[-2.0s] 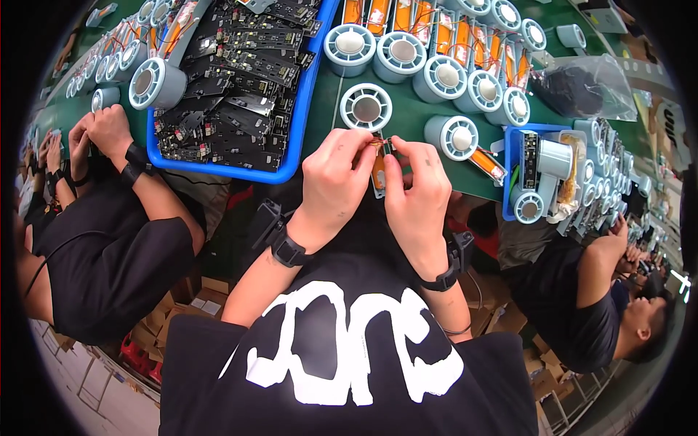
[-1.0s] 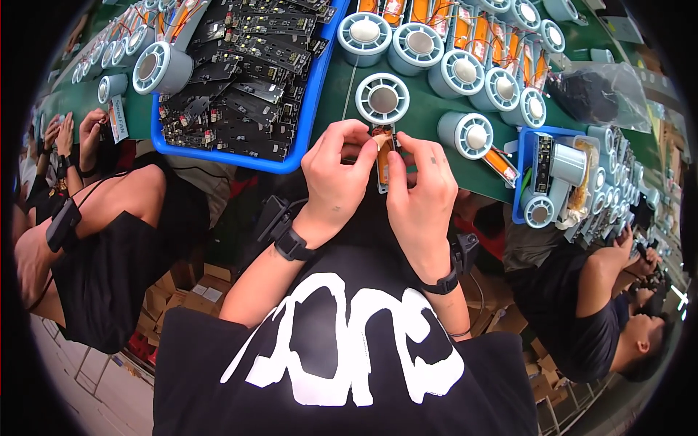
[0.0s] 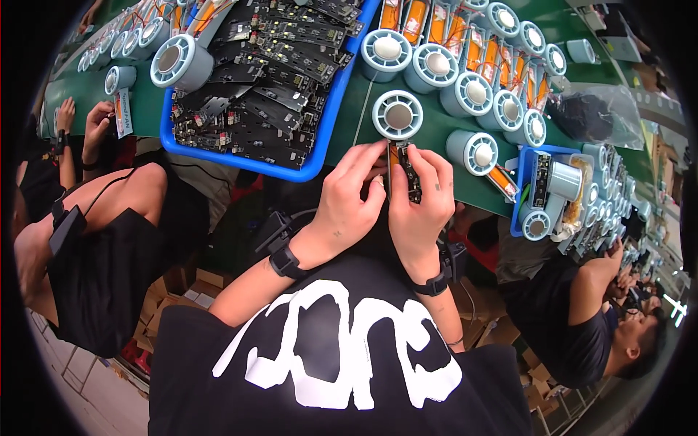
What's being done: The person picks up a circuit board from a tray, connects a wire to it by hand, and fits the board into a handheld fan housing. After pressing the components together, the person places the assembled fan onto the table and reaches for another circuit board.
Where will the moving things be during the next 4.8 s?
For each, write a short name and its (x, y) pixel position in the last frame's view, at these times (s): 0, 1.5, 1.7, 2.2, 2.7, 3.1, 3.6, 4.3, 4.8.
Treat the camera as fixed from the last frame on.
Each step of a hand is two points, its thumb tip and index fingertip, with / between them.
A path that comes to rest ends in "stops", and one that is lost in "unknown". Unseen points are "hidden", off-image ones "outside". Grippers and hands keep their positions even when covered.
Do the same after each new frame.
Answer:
light blue handheld fan housing: (399, 136) hidden outside outside outside hidden hidden hidden hidden
black circuit board: (409, 172) hidden outside hidden hidden hidden hidden hidden hidden
light blue handheld fan housing: hidden outside outside outside outside (488, 12) (387, 135) stops
left hand: (377, 177)/(387, 143) (406, 244)/(431, 237) (386, 236)/(411, 227) (384, 222)/(406, 213) (389, 236)/(398, 228) (320, 217)/(326, 215) (257, 100)/(254, 74) (246, 101)/(251, 77) (265, 121)/(260, 84)
right hand: (400, 167)/(410, 148) (567, 16)/(564, 10) outside outside outside (496, 56)/(524, 76) (374, 155)/(399, 162) (348, 106)/(351, 86) (343, 94)/(323, 63)

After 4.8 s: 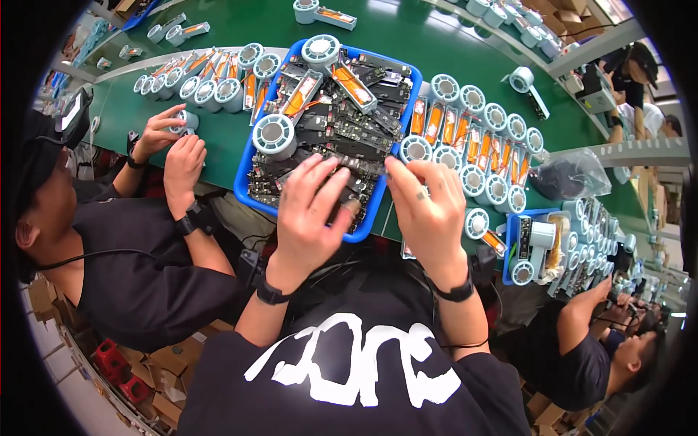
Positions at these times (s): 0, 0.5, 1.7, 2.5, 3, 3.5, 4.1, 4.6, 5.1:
black circuit board: (349, 202) (381, 260) (372, 262) (385, 259) (390, 241) (392, 247) (389, 232) (396, 220) (395, 219)
light blue handheld fan housing: (320, 13) (320, 13) (382, 49) (370, 68) (370, 68) (370, 68) (370, 68) hidden hidden
left hand: (339, 196)/(344, 171) (390, 269)/(389, 257) (382, 271)/(383, 264) (381, 264)/(393, 265) (387, 243)/(398, 245) (380, 245)/(393, 239) (388, 239)/(395, 223) (394, 226)/(403, 209) (392, 224)/(398, 206)
right hand: (394, 185)/(389, 166) (426, 225)/(428, 203) (379, 53)/(400, 58) (442, 108)/(440, 110) (415, 245)/(420, 232) (412, 240)/(415, 236) (421, 228)/(420, 222) (414, 223)/(418, 210) (409, 224)/(413, 217)

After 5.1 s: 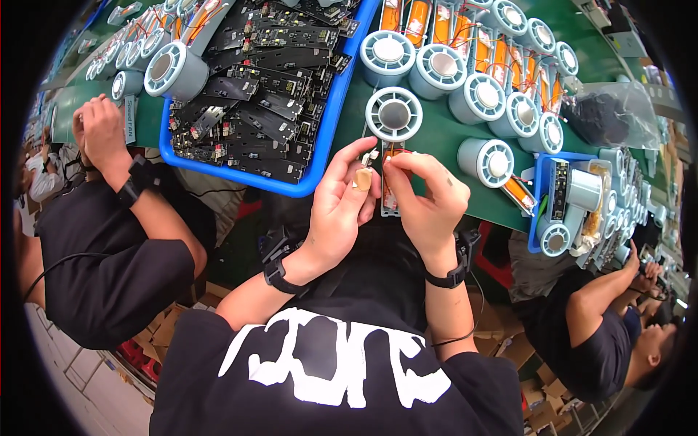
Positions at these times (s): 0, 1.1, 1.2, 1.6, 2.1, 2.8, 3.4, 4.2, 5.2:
black circuit board: (369, 159) (375, 163) (376, 163) (372, 168) (376, 175) (376, 175) (394, 204) (435, 202) (422, 197)
left hand: (362, 168)/(374, 141) (368, 170)/(383, 146) (370, 170)/(384, 147) (371, 179)/(374, 151) (369, 188)/(376, 158) (377, 188)/(382, 159) (374, 203)/(396, 179) (389, 195)/(404, 178) (394, 189)/(400, 180)
right hand: (391, 167)/(395, 155) (392, 166)/(391, 154) (392, 167)/(391, 154) (392, 176)/(386, 163) (403, 182)/(387, 161) (400, 185)/(388, 165) (379, 225)/(409, 186) (419, 216)/(433, 182) (415, 215)/(425, 185)

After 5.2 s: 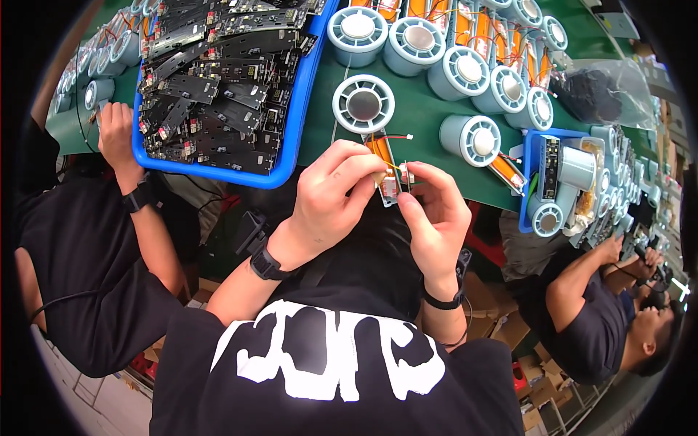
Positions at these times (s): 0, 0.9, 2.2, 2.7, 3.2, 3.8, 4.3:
black circuit board: (404, 180) (401, 178) (407, 178) (408, 177) (409, 178) (409, 183) (432, 157)
left hand: (373, 174)/(378, 163) (376, 172)/(385, 167) (380, 176)/(385, 172) (377, 175)/(387, 170) (380, 178)/(389, 171) (390, 179)/(400, 164) (387, 187)/(389, 163)
right hand: (397, 199)/(406, 167) (393, 196)/(401, 167) (401, 193)/(403, 169) (403, 191)/(403, 167) (403, 193)/(402, 168) (402, 197)/(401, 171) (414, 160)/(414, 134)

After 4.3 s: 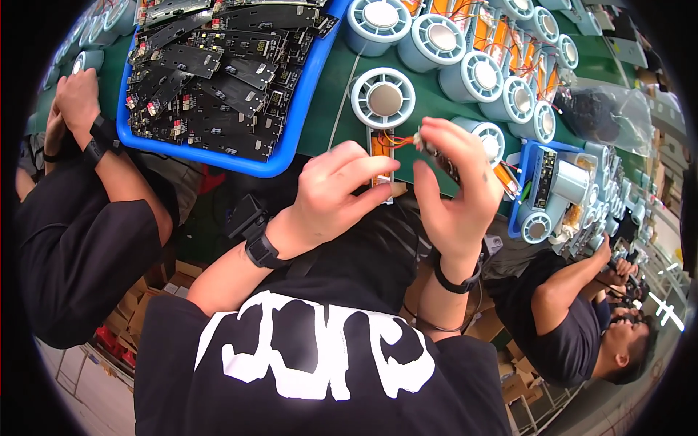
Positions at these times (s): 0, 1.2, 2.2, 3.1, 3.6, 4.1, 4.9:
black circuit board: (438, 159) (415, 169) (412, 171) (408, 172) (405, 167) (405, 157) (399, 167)
left hand: (386, 183)/(393, 159) (388, 168)/(396, 161) (388, 163)/(408, 152) (392, 165)/(404, 157) (370, 162)/(378, 140) (362, 155)/(379, 134) (352, 165)/(373, 127)
right hand: (418, 159)/(424, 134) (401, 181)/(419, 157) (403, 182)/(410, 152) (404, 180)/(409, 152) (406, 172)/(402, 152) (403, 164)/(403, 146) (382, 162)/(397, 140)

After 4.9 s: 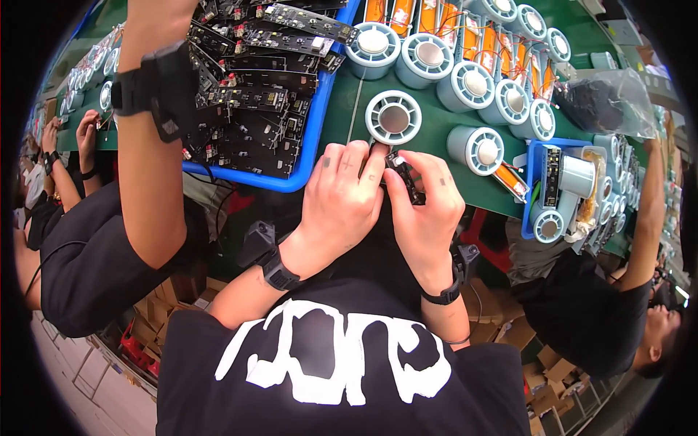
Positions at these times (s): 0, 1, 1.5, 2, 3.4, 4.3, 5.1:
light blue handheld fan housing: (389, 140) (389, 142) (391, 133) (389, 132) outside outside hidden
black circuit board: (406, 178) (402, 162) (399, 164) (399, 162) hidden hidden hidden
black circuit board: (308, 21) (308, 21) (308, 21) (308, 21) hidden hidden (288, 48)
left hand: (365, 180)/(380, 144) (364, 181)/(385, 144) (362, 180)/(383, 141) (366, 182)/(388, 146) (342, 180)/(369, 160) (352, 181)/(374, 162) (355, 207)/(363, 207)
right hand: (391, 174)/(401, 154) (397, 165)/(409, 148) (391, 151)/(404, 138) (394, 148)/(408, 136) outside outside (349, 50)/(357, 30)

